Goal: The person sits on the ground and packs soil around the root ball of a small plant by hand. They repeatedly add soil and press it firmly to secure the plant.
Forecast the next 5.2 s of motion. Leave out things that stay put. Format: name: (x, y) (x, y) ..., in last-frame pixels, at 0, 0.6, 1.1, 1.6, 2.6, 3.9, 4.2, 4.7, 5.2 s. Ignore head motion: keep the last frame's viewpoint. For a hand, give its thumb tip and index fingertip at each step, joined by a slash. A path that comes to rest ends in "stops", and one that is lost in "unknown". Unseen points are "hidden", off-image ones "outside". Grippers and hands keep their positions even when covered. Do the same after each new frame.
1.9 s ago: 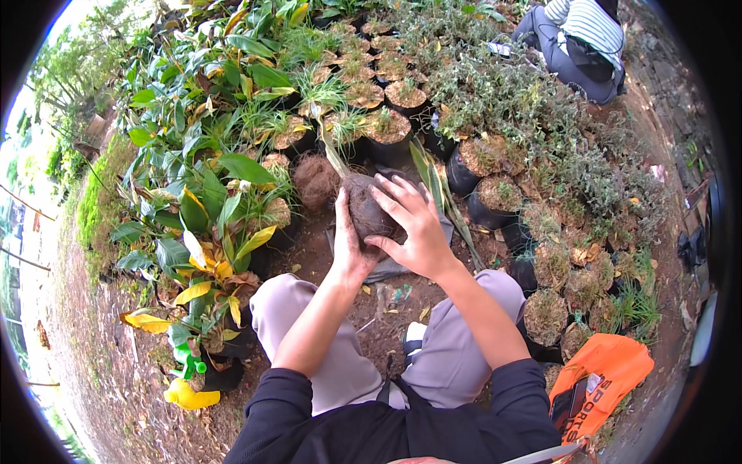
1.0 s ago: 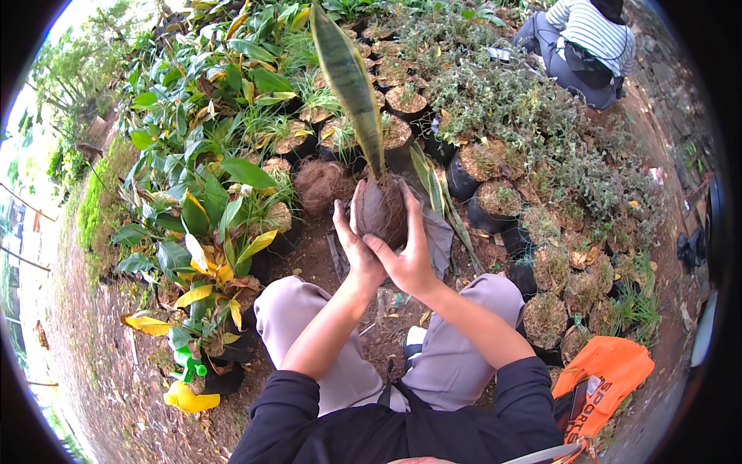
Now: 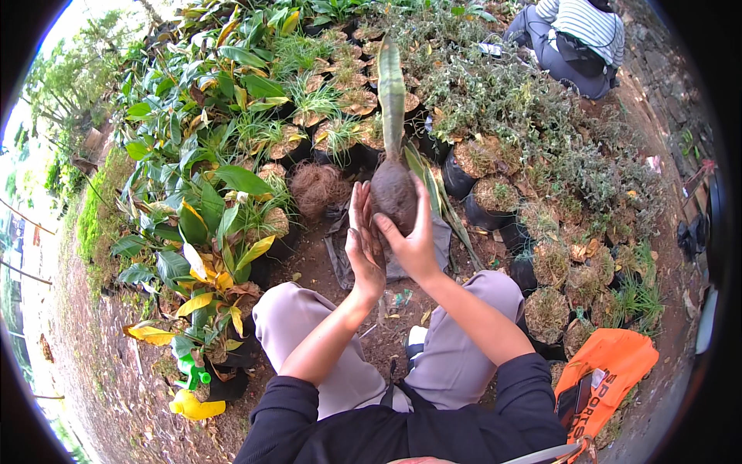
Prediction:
snake plant with soil root ball: (393, 195) (368, 211) (333, 211) (316, 212) (322, 218) (318, 228) (320, 229) (319, 227) (310, 251)
left hand: (341, 226)/(357, 184) (351, 203)/(379, 189) (309, 195)/(332, 188) (293, 193)/(313, 188) (296, 195)/(316, 195) (297, 206)/(316, 207) (298, 206)/(317, 207) (298, 206)/(316, 208) (287, 234)/(310, 232)
right hand: (375, 218)/(412, 174) (360, 250)/(385, 192) (420, 206)/(423, 177) (393, 288)/(397, 273) (376, 288)/(375, 285) (396, 246)/(396, 233) (397, 237)/(401, 226) (396, 221)/(397, 212) (388, 211)/(389, 212)

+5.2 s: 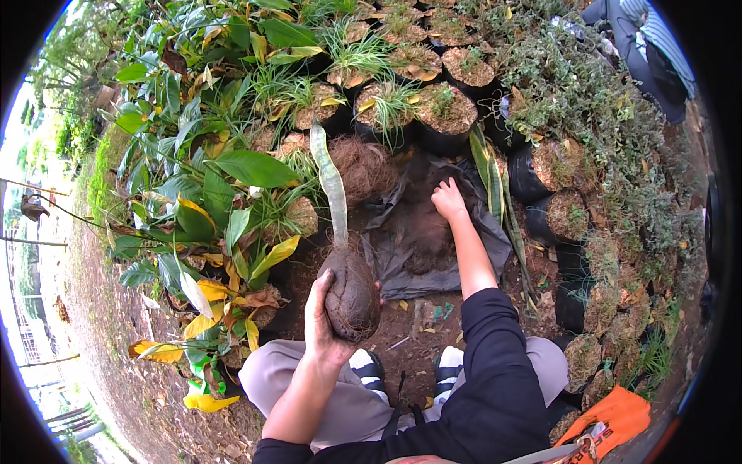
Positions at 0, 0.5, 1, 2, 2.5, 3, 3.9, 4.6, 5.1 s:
snake plant with soil root ball: (350, 292) (366, 279) (382, 245) (439, 281) (442, 285) (453, 309) (461, 296) (450, 306) (450, 305)
clump of brown soil: hidden (432, 173) (449, 188) hidden hidden hidden hidden hidden hidden
left hand: (319, 270)/(351, 259) (334, 250)/(366, 243) (325, 231)/(376, 198) (401, 252)/(422, 225) (398, 259)/(422, 226) (398, 286)/(449, 238) (395, 288)/(453, 237) (411, 272)/(457, 246) (416, 268)/(461, 250)
right hand: (439, 200)/(439, 200) (445, 186)/(444, 179) (490, 196)/(479, 163) (460, 325)/(491, 289) (468, 324)/(500, 291) (466, 359)/(510, 286) (442, 337)/(500, 264) (443, 361)/(491, 290) (435, 358)/(469, 291)

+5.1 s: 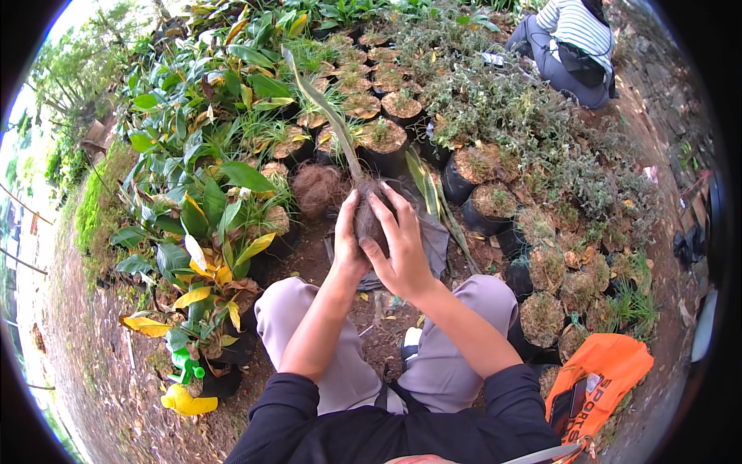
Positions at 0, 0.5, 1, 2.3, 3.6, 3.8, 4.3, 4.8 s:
snake plant with soil root ball: (370, 213) (376, 212) (379, 215) (364, 212) (373, 207) (369, 206) (363, 207) (386, 203)
left hand: (347, 196)/(375, 186) (365, 198)/(380, 192) (378, 207)/(384, 197) (359, 202)/(370, 196) (336, 200)/(366, 183) (352, 206)/(380, 190) (357, 207)/(374, 189) (355, 211)/(365, 181)
right hand: (363, 241)/(376, 194) (371, 235)/(395, 182) (398, 207)/(410, 168) (375, 242)/(372, 198) (370, 223)/(392, 181) (367, 228)/(397, 184) (366, 237)/(387, 186) (377, 216)/(404, 179)

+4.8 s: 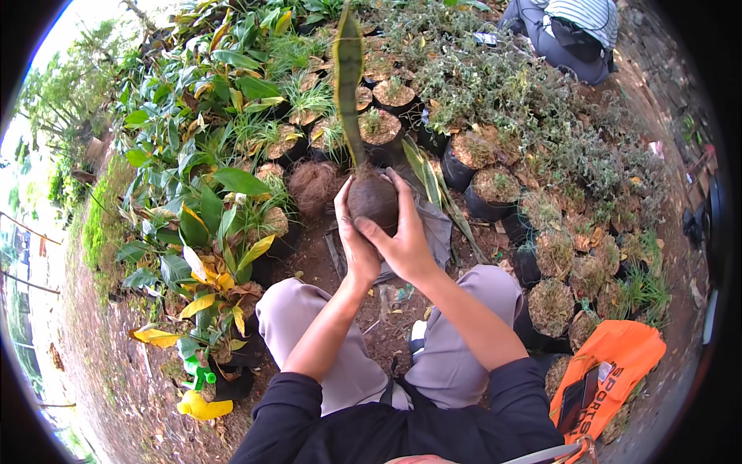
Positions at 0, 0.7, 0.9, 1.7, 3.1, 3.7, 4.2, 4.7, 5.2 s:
snake plant with soil root ball: (372, 201) (371, 214) (374, 213) (377, 208) (357, 203) (358, 200) (364, 203) (394, 195) (369, 209)
left hand: (340, 213)/(350, 179) (342, 209)/(371, 189) (349, 207)/(373, 190) (350, 203)/(371, 185) (342, 193)/(364, 187) (350, 193)/(357, 183) (355, 198)/(357, 183) (324, 196)/(349, 176) (341, 196)/(372, 178)
right hand: (363, 216)/(391, 174) (357, 240)/(384, 181) (355, 245)/(375, 188) (360, 231)/(389, 178) (379, 240)/(362, 198) (368, 235)/(369, 187) (362, 224)/(382, 177) (377, 204)/(410, 161) (361, 227)/(386, 172)

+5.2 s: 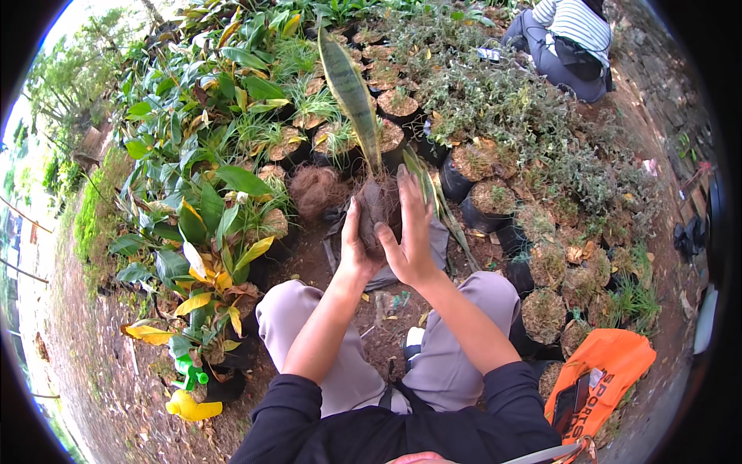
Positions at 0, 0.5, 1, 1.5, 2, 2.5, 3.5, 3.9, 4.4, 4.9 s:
snake plant with soil root ball: (378, 213) (381, 203) (375, 211) (379, 218) (388, 197) (372, 211) (378, 220) (385, 218) (391, 208) (378, 219)
left hand: (352, 199)/(381, 183) (344, 201)/(368, 180) (354, 204)/(381, 191) (374, 210)/(380, 192) (354, 211)/(358, 174) (353, 206)/(376, 190) (358, 210)/(380, 193) (365, 204)/(389, 195) (342, 194)/(369, 179) (352, 198)/(374, 187)
right hand: (372, 230)/(397, 178) (369, 221)/(400, 174) (360, 245)/(394, 186) (372, 237)/(388, 185) (375, 218)/(406, 173) (371, 235)/(392, 181) (362, 246)/(384, 188) (366, 248)/(385, 189) (374, 220)/(411, 173) (363, 246)/(390, 186)

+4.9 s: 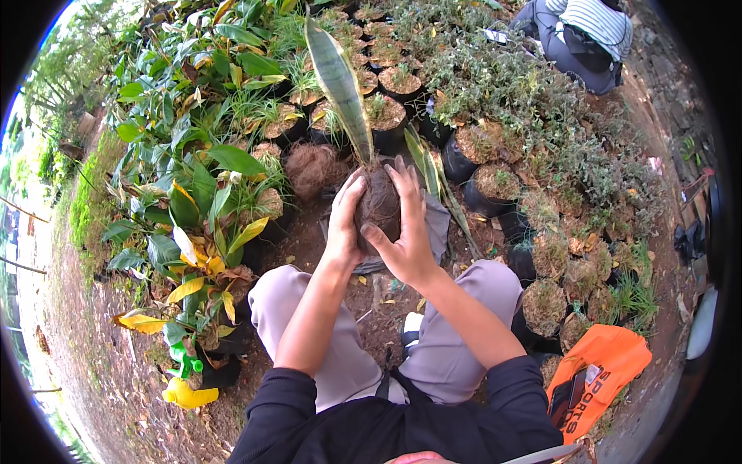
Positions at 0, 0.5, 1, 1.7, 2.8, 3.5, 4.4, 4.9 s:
snake plant with soil root ball: (378, 202) (375, 196) (373, 198) (360, 205) (359, 186) (381, 196) stops
left hand: (350, 179)/(374, 168) (335, 173)/(366, 163) (354, 185)/(378, 171) (338, 179)/(357, 176) (301, 181)/(336, 157) (362, 193)/(377, 167) (337, 193)/(375, 170) (344, 191)/(378, 172)
right hand: (362, 232)/(392, 167) (363, 217)/(390, 161) (358, 229)/(386, 165) (366, 240)/(360, 193) (369, 226)/(386, 164) (377, 207)/(401, 159) (360, 219)/(393, 160) (363, 222)/(390, 164)

